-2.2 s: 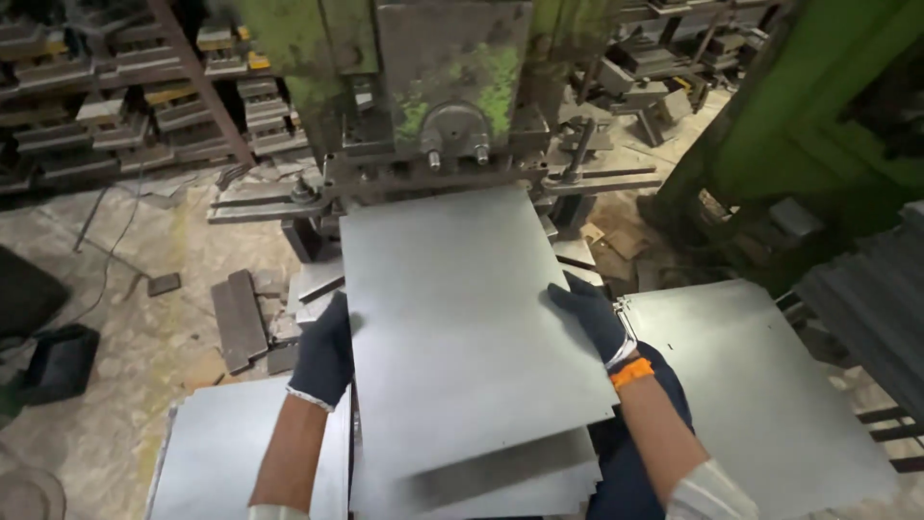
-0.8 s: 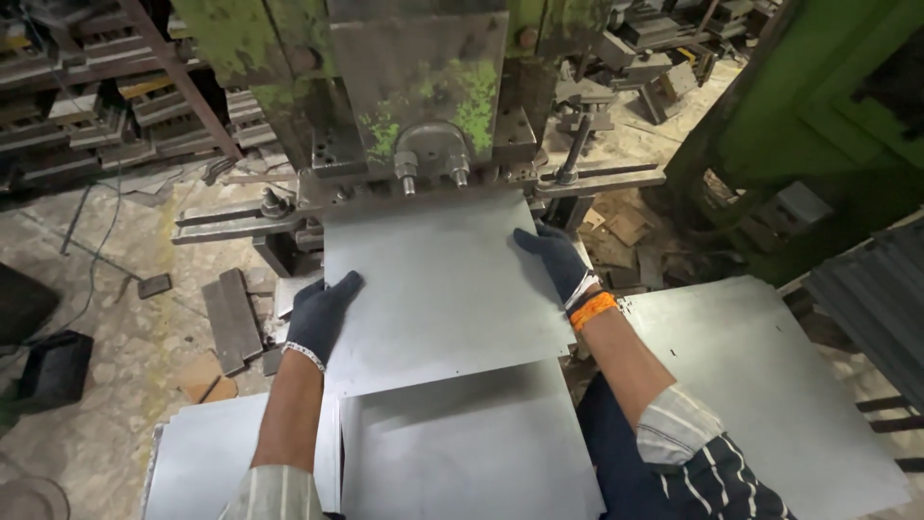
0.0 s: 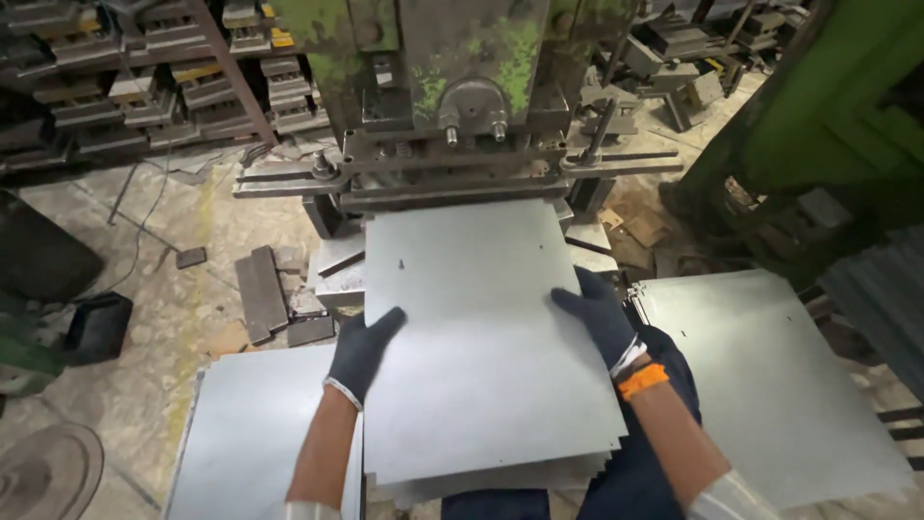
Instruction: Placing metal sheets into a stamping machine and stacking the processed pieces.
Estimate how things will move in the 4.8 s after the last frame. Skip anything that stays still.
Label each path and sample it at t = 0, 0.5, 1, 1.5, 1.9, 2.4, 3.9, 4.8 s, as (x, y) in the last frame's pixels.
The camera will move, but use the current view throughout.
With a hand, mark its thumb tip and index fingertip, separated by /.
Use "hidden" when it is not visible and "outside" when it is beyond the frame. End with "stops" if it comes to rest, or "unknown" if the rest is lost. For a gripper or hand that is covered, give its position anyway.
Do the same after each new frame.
notched metal sheet: (479, 332) (467, 367) (467, 367) (467, 367) (467, 367) (467, 367) (467, 367) hidden
notched metal sheet: (267, 441) (267, 441) (253, 482) (191, 461) (401, 353) (475, 266) (487, 275) (476, 347)
notched metal sheet: hidden hidden hidden (279, 404) (279, 404) (279, 404) (279, 404) (206, 485)
left hand: (406, 316)/(391, 304) (293, 332)/(254, 316) (198, 464)/(99, 507) (65, 449)/(58, 491) (292, 375)/(296, 337) (390, 265)/(373, 250) (413, 271)/(397, 264) (279, 376)/(238, 365)
right hand: (547, 298)/(561, 267) (416, 319)/(412, 294) (340, 389)/(337, 376) (359, 393)/(348, 358) (502, 342)/(520, 310) (540, 231)/(560, 212) (552, 261)/(563, 237) (341, 380)/(323, 357)

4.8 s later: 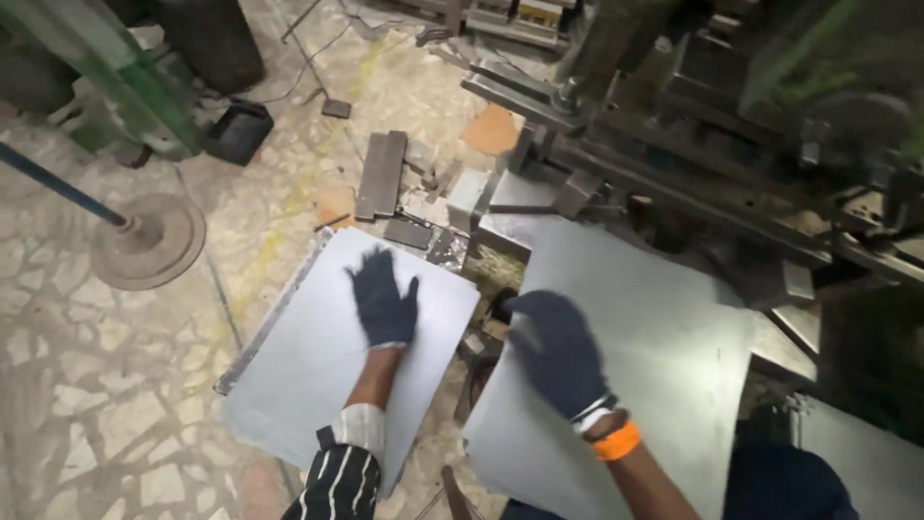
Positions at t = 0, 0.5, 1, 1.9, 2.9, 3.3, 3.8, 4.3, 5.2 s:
notched metal sheet: (346, 361) (337, 367) (327, 351) (337, 353) (331, 348) (297, 355) (373, 308) (716, 372) (791, 284)
left hand: (416, 279)/(388, 249) (338, 297)/(305, 276) (308, 287)/(241, 287) (347, 277)/(321, 243) (370, 256)/(344, 221) (276, 274)/(238, 300) (262, 200)/(258, 231) (530, 269)/(526, 252) (628, 208)/(595, 199)
right hand: (513, 335)/(509, 303) (448, 361)/(443, 347) (453, 360)/(439, 345) (462, 357)/(454, 343) (461, 358)/(453, 342) (461, 356)/(453, 343) (451, 355)/(449, 339) (758, 362)/(779, 342) (807, 264)/(818, 254)

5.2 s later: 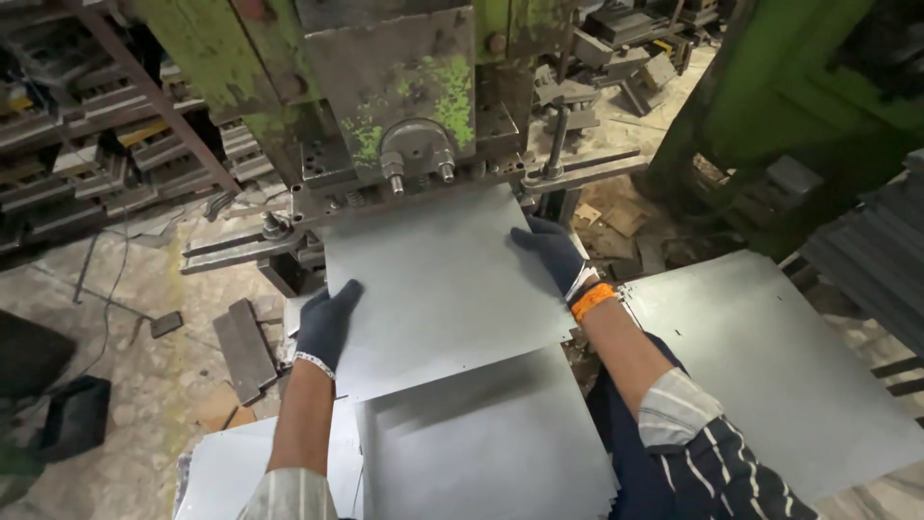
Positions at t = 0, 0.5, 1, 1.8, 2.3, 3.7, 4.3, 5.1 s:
notched metal sheet: (440, 289) (430, 289) (431, 296) (457, 382) (472, 410) (738, 399) (775, 390) (775, 390)
stack of stamped metal sheets: (479, 454) (479, 454) (479, 454) (479, 454) (467, 421) (743, 405) (774, 394) (774, 394)
left hand: (361, 284)/(345, 288) (352, 281)/(338, 289) (347, 284)/(334, 293) (360, 393)/(348, 382) (391, 385)/(341, 372) (727, 369)/(648, 340) (746, 320)/(730, 336) (674, 313)/(687, 325)
right hand: (503, 235)/(513, 219) (502, 239)/(507, 232) (496, 242)/(501, 235) (529, 348)/(540, 315) (507, 356)/(535, 331) (867, 304)/(878, 311) (748, 325)/(776, 299) (733, 368)/(730, 357)

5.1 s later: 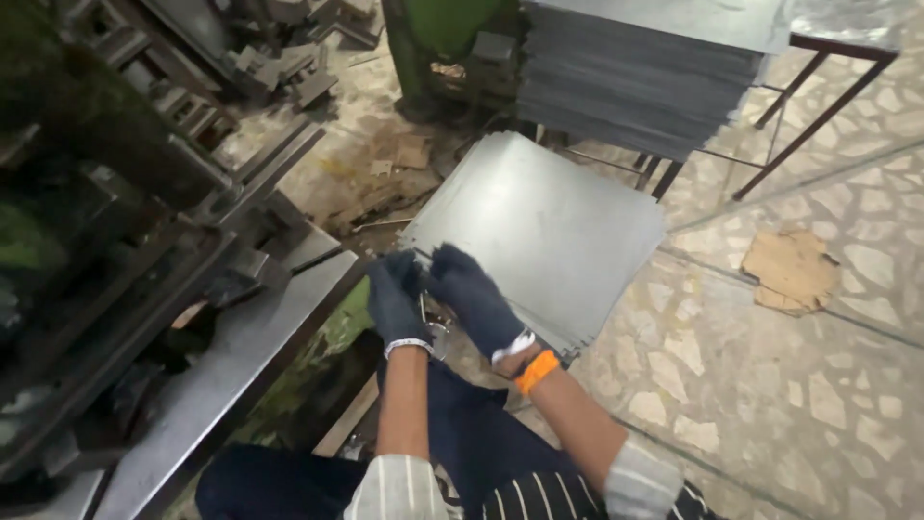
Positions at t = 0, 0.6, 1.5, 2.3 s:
left hand: (376, 259)/(400, 258) (274, 300)/(286, 301) (376, 325)/(370, 330) (214, 298)/(215, 303)
right hand: (423, 286)/(429, 270) (302, 355)/(278, 320) (177, 313)/(122, 288) (310, 439)/(281, 389)

